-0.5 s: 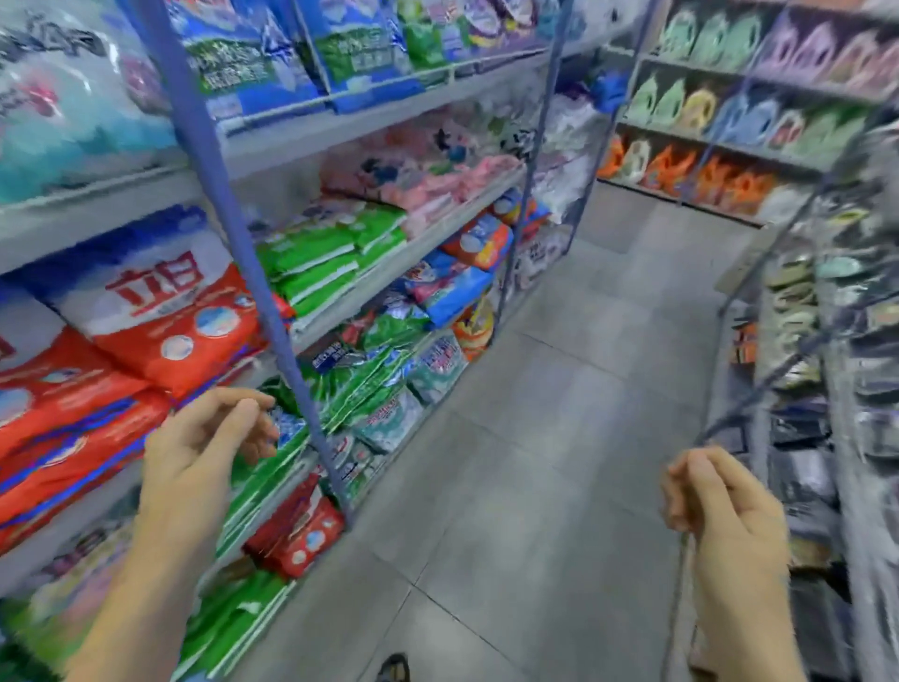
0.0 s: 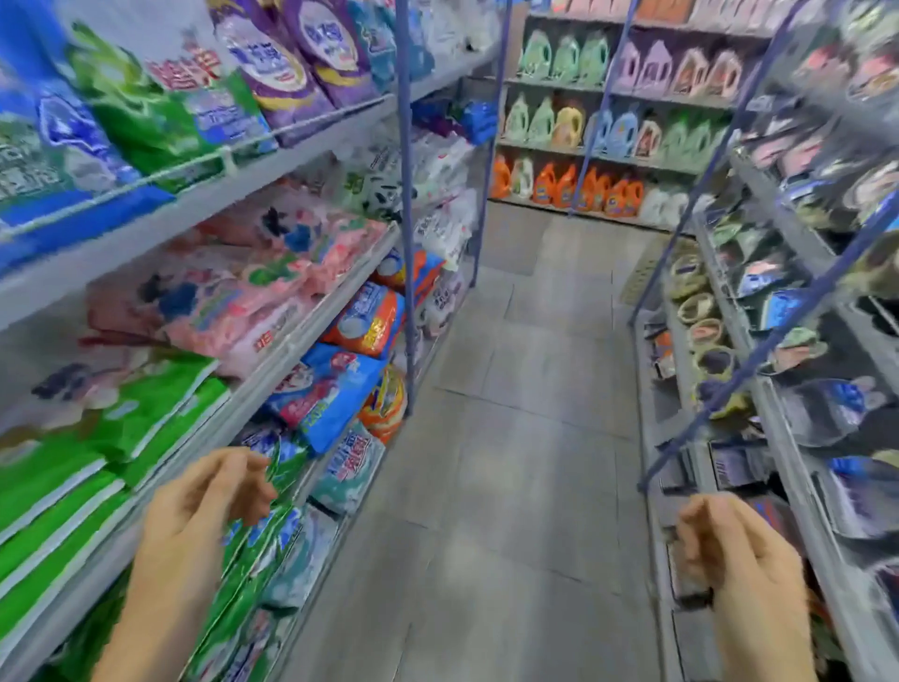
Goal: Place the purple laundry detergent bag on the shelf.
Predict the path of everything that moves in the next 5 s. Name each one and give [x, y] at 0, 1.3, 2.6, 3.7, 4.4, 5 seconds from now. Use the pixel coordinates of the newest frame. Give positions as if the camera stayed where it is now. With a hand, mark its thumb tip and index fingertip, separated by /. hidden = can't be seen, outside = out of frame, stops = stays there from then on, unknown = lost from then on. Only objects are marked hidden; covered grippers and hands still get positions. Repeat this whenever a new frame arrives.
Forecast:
purple laundry detergent bag: [438, 125] [438, 125] [440, 122] [480, 106] [480, 98] [488, 81]
left hand: [243, 443]/[277, 462] [462, 151]/[474, 148] [453, 128]/[459, 126] [490, 95]/[466, 124] [466, 86]/[468, 106] [481, 49]/[451, 53]
right hand: [725, 493]/[672, 514] [609, 123]/[600, 145] [446, 142]/[435, 127] [471, 90]/[462, 100] [486, 86]/[483, 76] [469, 64]/[478, 68]

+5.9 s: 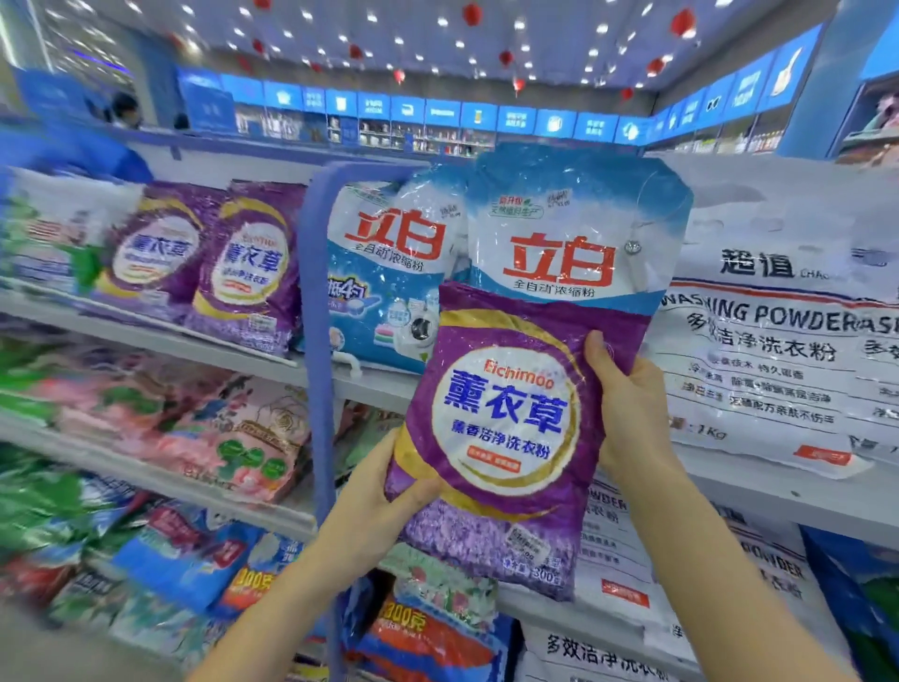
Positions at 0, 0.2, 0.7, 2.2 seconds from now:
purple laundry detergent bag: [506, 429] [426, 450] [210, 401] [171, 240]
left hand: [448, 473]/[443, 427] [396, 519]/[382, 466] [170, 396]/[182, 389] [137, 227]/[146, 219]
right hand: [582, 329]/[569, 337] [481, 342]/[473, 382] [259, 335]/[267, 319] [177, 250]/[224, 236]

